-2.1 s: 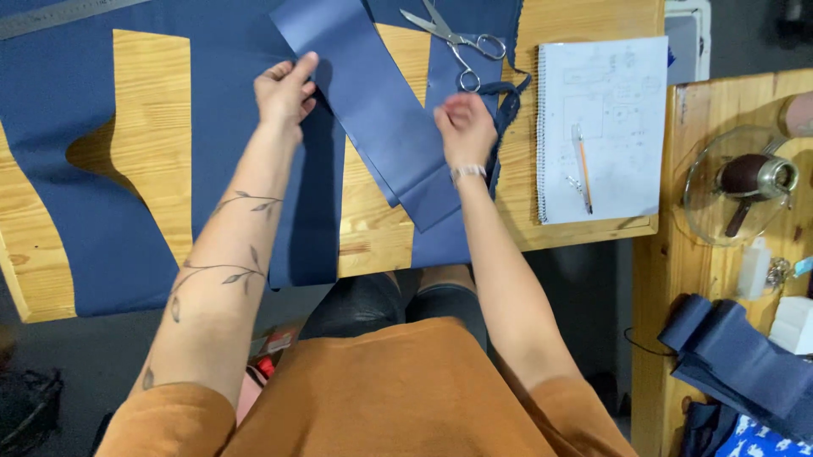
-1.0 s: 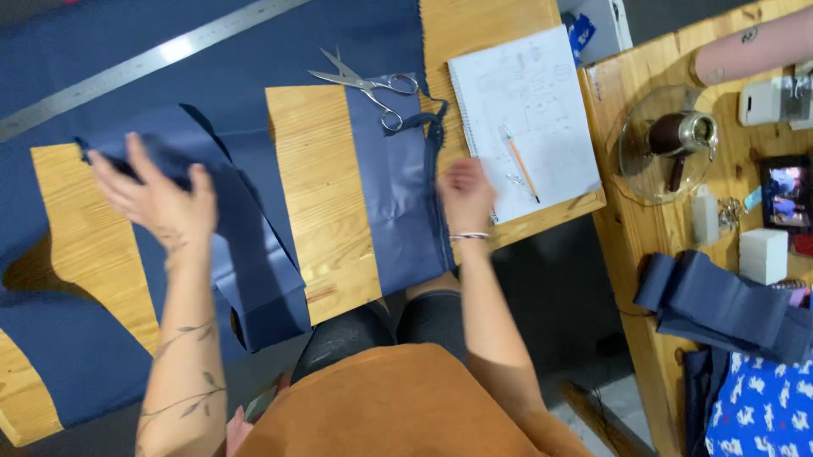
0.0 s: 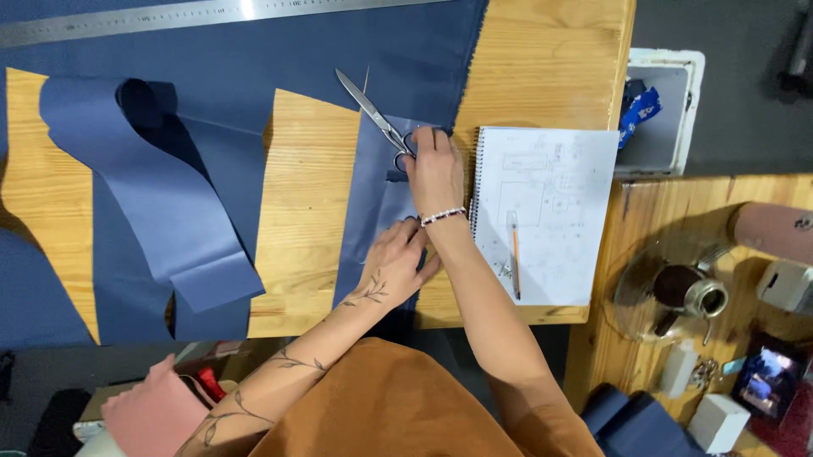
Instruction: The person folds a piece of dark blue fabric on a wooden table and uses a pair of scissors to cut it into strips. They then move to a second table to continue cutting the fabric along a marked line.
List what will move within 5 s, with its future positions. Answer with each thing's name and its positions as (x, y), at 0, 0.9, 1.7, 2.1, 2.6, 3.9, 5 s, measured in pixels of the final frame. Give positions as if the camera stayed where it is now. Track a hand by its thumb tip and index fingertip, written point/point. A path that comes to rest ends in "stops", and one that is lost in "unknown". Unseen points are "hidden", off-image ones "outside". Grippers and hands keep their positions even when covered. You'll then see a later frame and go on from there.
silver metal scissors: (385, 127) (464, 209) (444, 180) (446, 195) (436, 164) (440, 145) (535, 117)
thin dark blue fabric edge offcut: (414, 223) (428, 192) (473, 193) (471, 188) (472, 188) (480, 182) (422, 138)
left hand: (439, 257)/(427, 240) (428, 203)/(423, 203) (441, 225)/(445, 204) (419, 214)/(423, 203) (444, 224)/(461, 226) (480, 204)/(472, 214) (435, 121)/(427, 132)
right hand: (407, 160)/(416, 137) (435, 237)/(442, 243) (430, 297)/(432, 307) (452, 280)/(452, 286) (435, 238)/(430, 241) (419, 173)/(421, 195) (553, 160)/(580, 151)

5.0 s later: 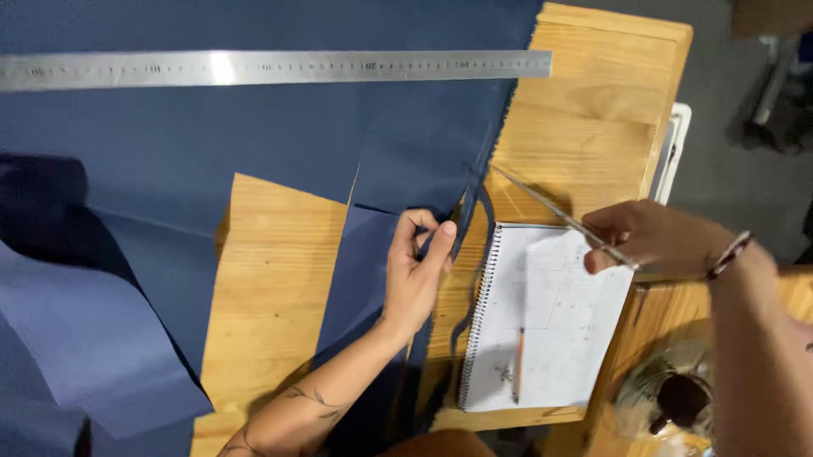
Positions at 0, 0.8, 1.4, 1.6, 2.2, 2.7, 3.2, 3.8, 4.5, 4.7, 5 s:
silver metal scissors: (568, 220) (530, 186) (527, 187) (528, 187) (530, 190) (528, 188) (528, 184) (516, 181) (498, 176) (497, 175) (490, 170)
thin dark blue fabric edge offcut: (429, 241) (445, 229) (439, 233) (438, 233) (440, 232) (440, 232) (436, 242) stops
left hand: (448, 223)/(436, 232) (474, 212)/(452, 175) (457, 210)/(463, 182) (454, 207)/(464, 183) (454, 208)/(465, 183) (453, 208)/(465, 186) (456, 220)/(445, 190) stops
right hand: (580, 264)/(610, 254) (580, 220)/(587, 225) (569, 226)/(581, 229) (561, 230)/(588, 225) (561, 230)/(583, 232) (559, 230)/(589, 222) (557, 222)/(574, 229) (552, 223)/(568, 220) (527, 220)/(546, 221) (525, 215)/(539, 223) (518, 212)/(533, 217)

